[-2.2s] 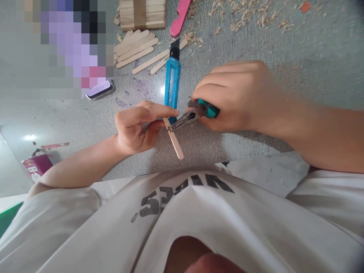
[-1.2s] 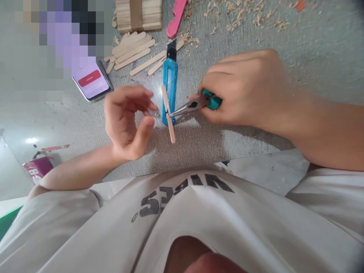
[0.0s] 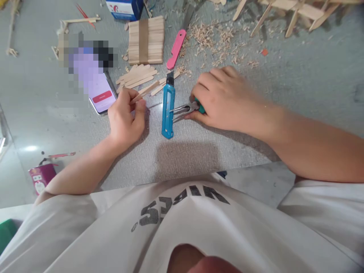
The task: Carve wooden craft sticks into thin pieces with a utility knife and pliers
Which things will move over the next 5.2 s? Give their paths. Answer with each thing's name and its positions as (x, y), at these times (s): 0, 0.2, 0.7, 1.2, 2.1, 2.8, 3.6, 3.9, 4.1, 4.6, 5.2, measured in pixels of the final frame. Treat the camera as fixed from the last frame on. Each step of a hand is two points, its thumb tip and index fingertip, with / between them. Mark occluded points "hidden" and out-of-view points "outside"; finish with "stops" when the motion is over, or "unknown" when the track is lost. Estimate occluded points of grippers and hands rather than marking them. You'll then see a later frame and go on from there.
teal-handled pliers: (193, 107) (190, 112) (196, 113) (200, 83) (208, 80) stops
notched wooden craft stick: (143, 93) (150, 91) (154, 90) (155, 116) (161, 112) (176, 119) (173, 120) (171, 120) (172, 122) (158, 114) (150, 112)
notched wooden craft stick: (163, 84) (163, 84) (163, 84) (170, 93) (168, 130) (167, 121) (168, 123) (164, 122) (165, 120) (159, 111) (151, 111)
left hand: (142, 101)/(139, 103) (149, 101)/(148, 96) (150, 98)/(148, 99) (161, 111)/(151, 117) (158, 119)/(162, 125) (163, 130)/(170, 129) (159, 121)/(159, 122) (157, 123)/(159, 125) (158, 121)/(160, 122) (141, 110)/(145, 111) (141, 108)/(146, 100)
right hand: (181, 117)/(189, 102) (181, 116)/(170, 100) (190, 113)/(177, 105) (186, 103)/(189, 77) (183, 137)/(173, 141) (175, 128)/(169, 131) (180, 127)/(167, 131) (181, 125)/(168, 126) (180, 125)/(170, 124) (184, 119)/(175, 112) (189, 109)/(181, 109)

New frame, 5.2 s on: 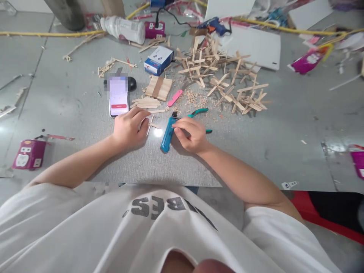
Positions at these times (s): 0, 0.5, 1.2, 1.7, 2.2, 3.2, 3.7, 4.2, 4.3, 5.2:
blue utility knife: (168, 133) (168, 133) (171, 127) (172, 127) (189, 124) hidden (205, 129) (191, 149) (192, 146) (195, 141)
right hand: (175, 131)/(171, 129) (178, 126)/(177, 129) (178, 116)/(180, 121) (203, 101)/(202, 115) (193, 124)/(181, 127) unknown

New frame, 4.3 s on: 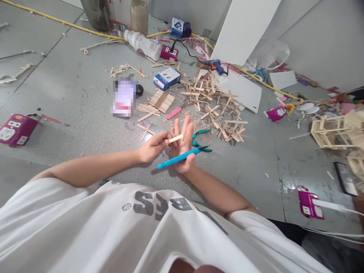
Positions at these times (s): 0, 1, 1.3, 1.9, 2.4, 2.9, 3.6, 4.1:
blue utility knife: (180, 158) (184, 154) (182, 157) (196, 155) (229, 138) (242, 133) (216, 134) (207, 148)
plain wooden craft stick: (174, 139) (174, 139) (175, 142) (178, 136) (145, 160) (142, 150) (140, 139) (174, 169)
left hand: (175, 139)/(170, 146) (167, 140)/(166, 144) (168, 141)/(167, 146) (171, 137)/(167, 139) (144, 153)/(140, 156) (150, 135)/(151, 139) (128, 137)/(129, 141) (163, 164)/(164, 165)
right hand: (165, 147)/(189, 123) (199, 153)/(203, 120) (194, 158)/(197, 126) (216, 149)/(210, 114) (252, 131)/(242, 106) (265, 130)/(249, 104) (233, 130)/(209, 115) (220, 139)/(189, 113)

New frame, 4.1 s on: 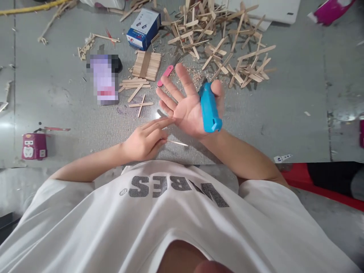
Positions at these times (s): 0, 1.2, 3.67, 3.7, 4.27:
blue utility knife: (209, 106) (182, 118) (196, 145) (197, 144) (191, 123)
plain wooden craft stick: (175, 142) (165, 134) (160, 120) (161, 120) (163, 123)
left hand: (162, 140)/(164, 142) (159, 135)/(158, 135) (159, 129)/(164, 123) stops
right hand: (218, 89)/(174, 69) (193, 99)/(158, 95) (180, 153)/(182, 145) (179, 151)/(181, 143) (177, 128)/(175, 116)

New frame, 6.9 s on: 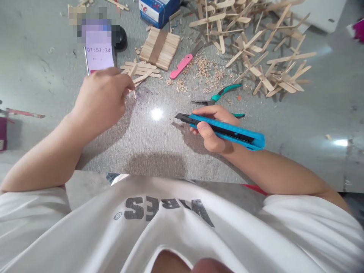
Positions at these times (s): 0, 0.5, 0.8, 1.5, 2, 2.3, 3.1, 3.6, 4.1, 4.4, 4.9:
blue utility knife: (222, 131) (222, 132) (221, 133) (217, 143) (222, 140) (211, 144) (196, 140) stops
plain wooden craft stick: (132, 71) (137, 124) (145, 120) (170, 80) (162, 123) (158, 127) (162, 127) (160, 128) stops
left hand: (122, 90)/(130, 91) (122, 112)/(124, 123) (134, 106)/(138, 113) (162, 83)/(163, 84) (161, 134)/(157, 125) (157, 142)/(170, 123) (163, 139)/(174, 122) (157, 139)/(172, 127) (162, 145)/(172, 125) (162, 144)/(172, 124) (155, 145)/(174, 126)
right hand: (195, 125)/(192, 113) (194, 125)/(191, 115) (194, 127)/(189, 119) (193, 139)/(186, 130) (194, 132)/(187, 126) (184, 138)/(180, 130) (175, 140)/(173, 128) (175, 142)/(171, 129) stops

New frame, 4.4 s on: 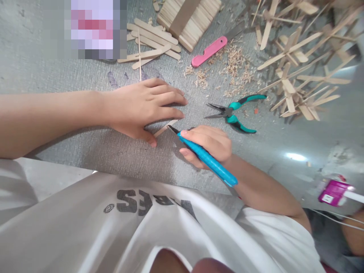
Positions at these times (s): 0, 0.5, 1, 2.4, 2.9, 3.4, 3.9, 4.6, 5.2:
blue utility knife: (205, 156) (204, 157) (204, 156) (204, 156) (205, 156) (206, 157) (206, 158) (207, 158) (212, 165)
left hand: (163, 148)/(178, 125) (154, 146)/(179, 127) (154, 142)/(181, 126) (156, 137)/(182, 126) (157, 138)/(183, 126) (156, 137)/(183, 126) (158, 137)/(180, 128) (158, 139)/(179, 127) (161, 145)/(177, 125)
right hand: (179, 151)/(178, 135) (179, 150)/(177, 136) (179, 150)/(178, 137) (180, 149)/(178, 137) (181, 148)/(179, 137) (180, 148)/(179, 137) (182, 147)/(179, 140) (181, 145)/(180, 140) (185, 149)/(182, 146)

